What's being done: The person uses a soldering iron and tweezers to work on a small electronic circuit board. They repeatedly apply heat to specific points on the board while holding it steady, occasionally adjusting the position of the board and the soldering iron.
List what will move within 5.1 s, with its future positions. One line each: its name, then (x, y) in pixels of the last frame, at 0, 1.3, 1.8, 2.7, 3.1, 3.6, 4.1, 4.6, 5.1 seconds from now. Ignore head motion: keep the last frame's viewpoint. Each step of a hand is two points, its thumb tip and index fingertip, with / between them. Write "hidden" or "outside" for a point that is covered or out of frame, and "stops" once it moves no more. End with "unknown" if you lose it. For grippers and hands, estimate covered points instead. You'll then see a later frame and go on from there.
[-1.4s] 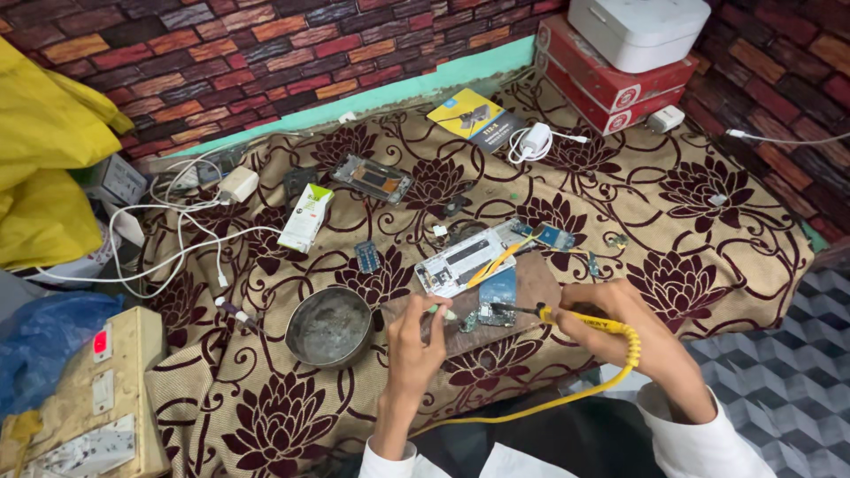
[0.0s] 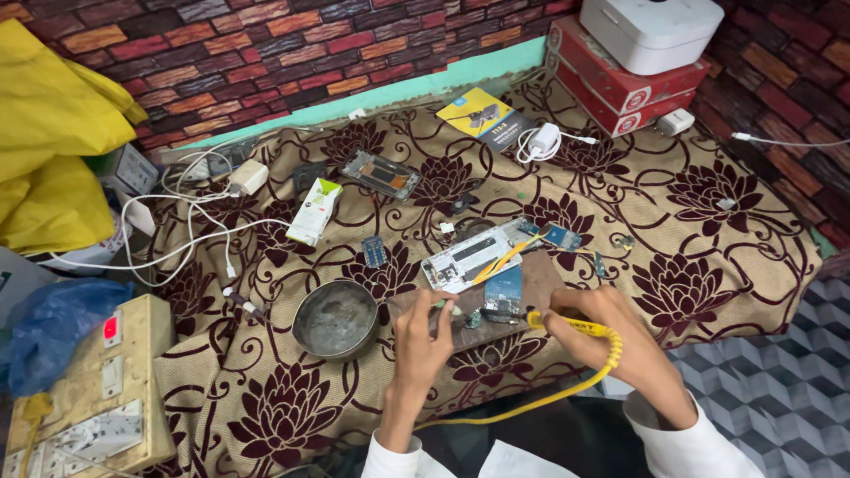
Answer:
right hand: (549, 320)/(562, 326) (541, 330)/(554, 331) (546, 333)/(551, 307) (558, 341)/(551, 316) (542, 325)/(550, 319) (547, 318)/(557, 319) (554, 317)/(560, 321) (546, 330)/(554, 322) (554, 321)/(559, 322)

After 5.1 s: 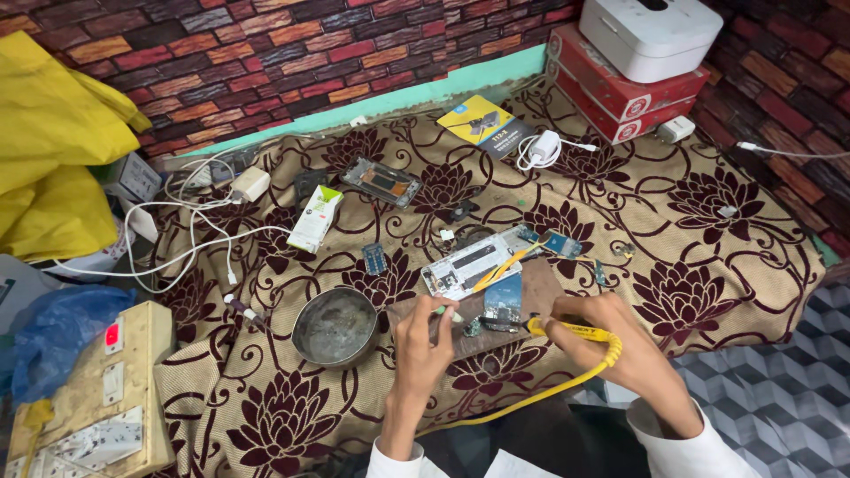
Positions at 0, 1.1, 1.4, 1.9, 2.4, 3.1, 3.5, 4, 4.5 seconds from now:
right hand: (552, 329)/(557, 330) (548, 332)/(555, 330) (544, 344)/(552, 337) (550, 323)/(557, 317) (546, 337)/(557, 339) (543, 336)/(552, 338) (539, 344)/(555, 348) (545, 339)/(556, 340) (539, 338)/(555, 341)

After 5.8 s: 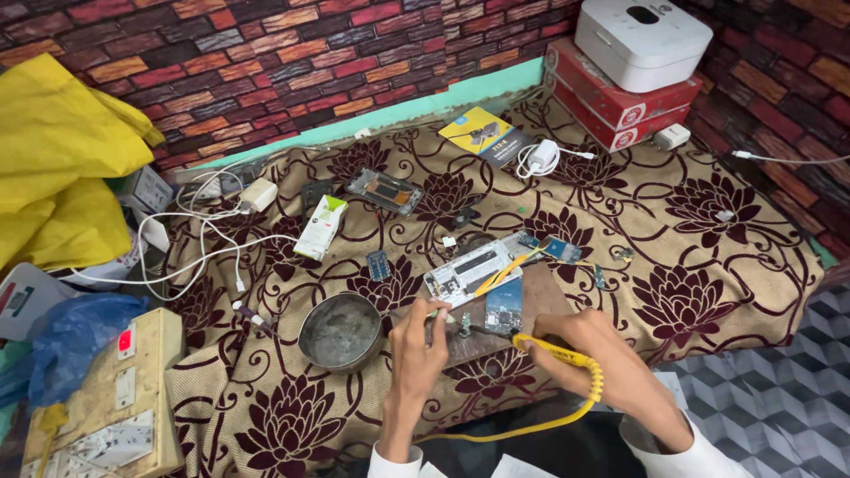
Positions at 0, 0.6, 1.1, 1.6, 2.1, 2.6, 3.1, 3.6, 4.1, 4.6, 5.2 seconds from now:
yellow soldering iron: (531, 344) (526, 347) (523, 344) (518, 330) (518, 331) (529, 341) (546, 330) (552, 325) stops
left hand: (442, 312)/(438, 306) (447, 310)/(444, 304) (438, 308)/(435, 302) (435, 309)/(435, 308) (447, 326)/(447, 321) (438, 321)/(442, 318) (447, 324)/(445, 324) (448, 326)/(446, 326) (440, 324)/(436, 324) stops
right hand: (527, 349)/(541, 350) (523, 354)/(531, 353) (522, 354)/(519, 344) (518, 337)/(520, 332) (514, 340)/(521, 337) (528, 350)/(537, 345) (546, 337)/(552, 337) (551, 332)/(553, 331) (554, 333)/(556, 333) (551, 333)/(560, 332) (553, 337)/(572, 338)

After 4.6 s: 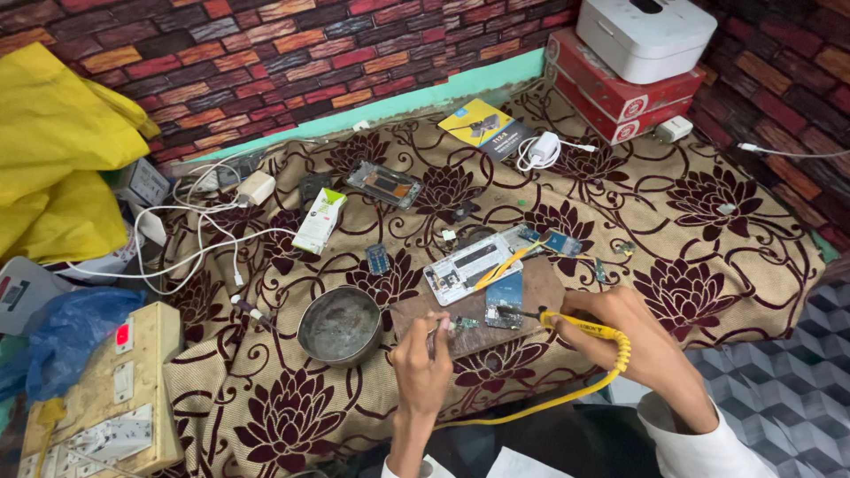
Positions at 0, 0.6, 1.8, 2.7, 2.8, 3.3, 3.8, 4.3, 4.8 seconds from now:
right hand: (555, 326)/(564, 324) (556, 330)/(575, 330) (565, 339)/(566, 329) (563, 325)/(569, 304) (565, 325)/(569, 315) (569, 320)/(570, 318) (567, 325)/(566, 320) (568, 314)/(574, 318) (567, 317)/(569, 312)

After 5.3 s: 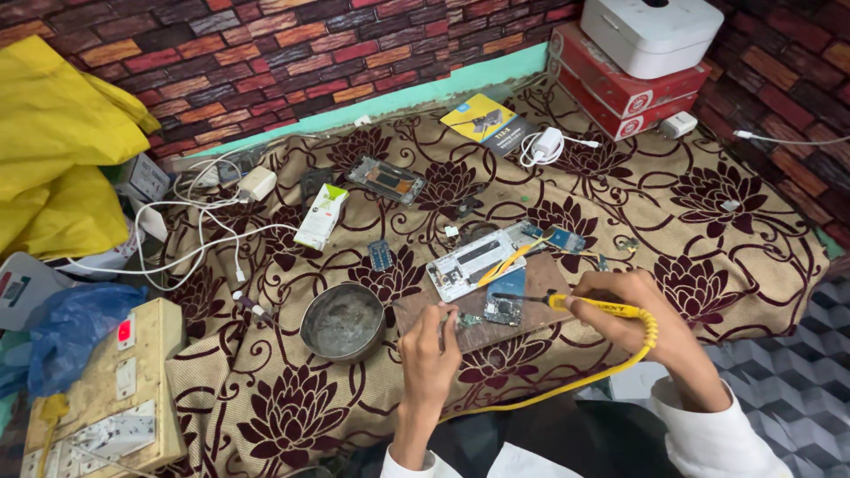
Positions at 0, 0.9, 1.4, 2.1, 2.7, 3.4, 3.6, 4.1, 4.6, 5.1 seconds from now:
yellow soldering iron: (570, 304) (567, 311) stops
right hand: (572, 304)/(577, 307) (567, 312)/(573, 310) (571, 318)/(573, 316) (569, 321)/(573, 318) (558, 321)/(567, 323) (565, 321)/(577, 325) (565, 332)/(565, 323) (568, 317)/(577, 319) (573, 316)/(582, 316) (566, 322)/(580, 324)

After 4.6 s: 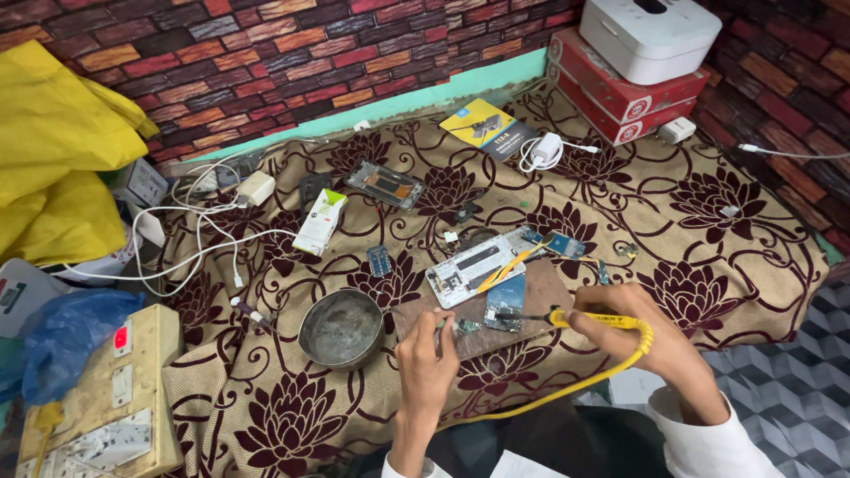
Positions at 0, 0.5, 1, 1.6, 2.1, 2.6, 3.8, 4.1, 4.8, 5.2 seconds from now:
right hand: (573, 323)/(582, 322) (565, 328)/(580, 330) (567, 328)/(575, 314) (568, 332)/(573, 316) (562, 331)/(567, 314) (563, 329)/(578, 331) (569, 321)/(577, 322) (569, 326)/(579, 327) (562, 328)/(582, 333) (562, 336)/(569, 328)

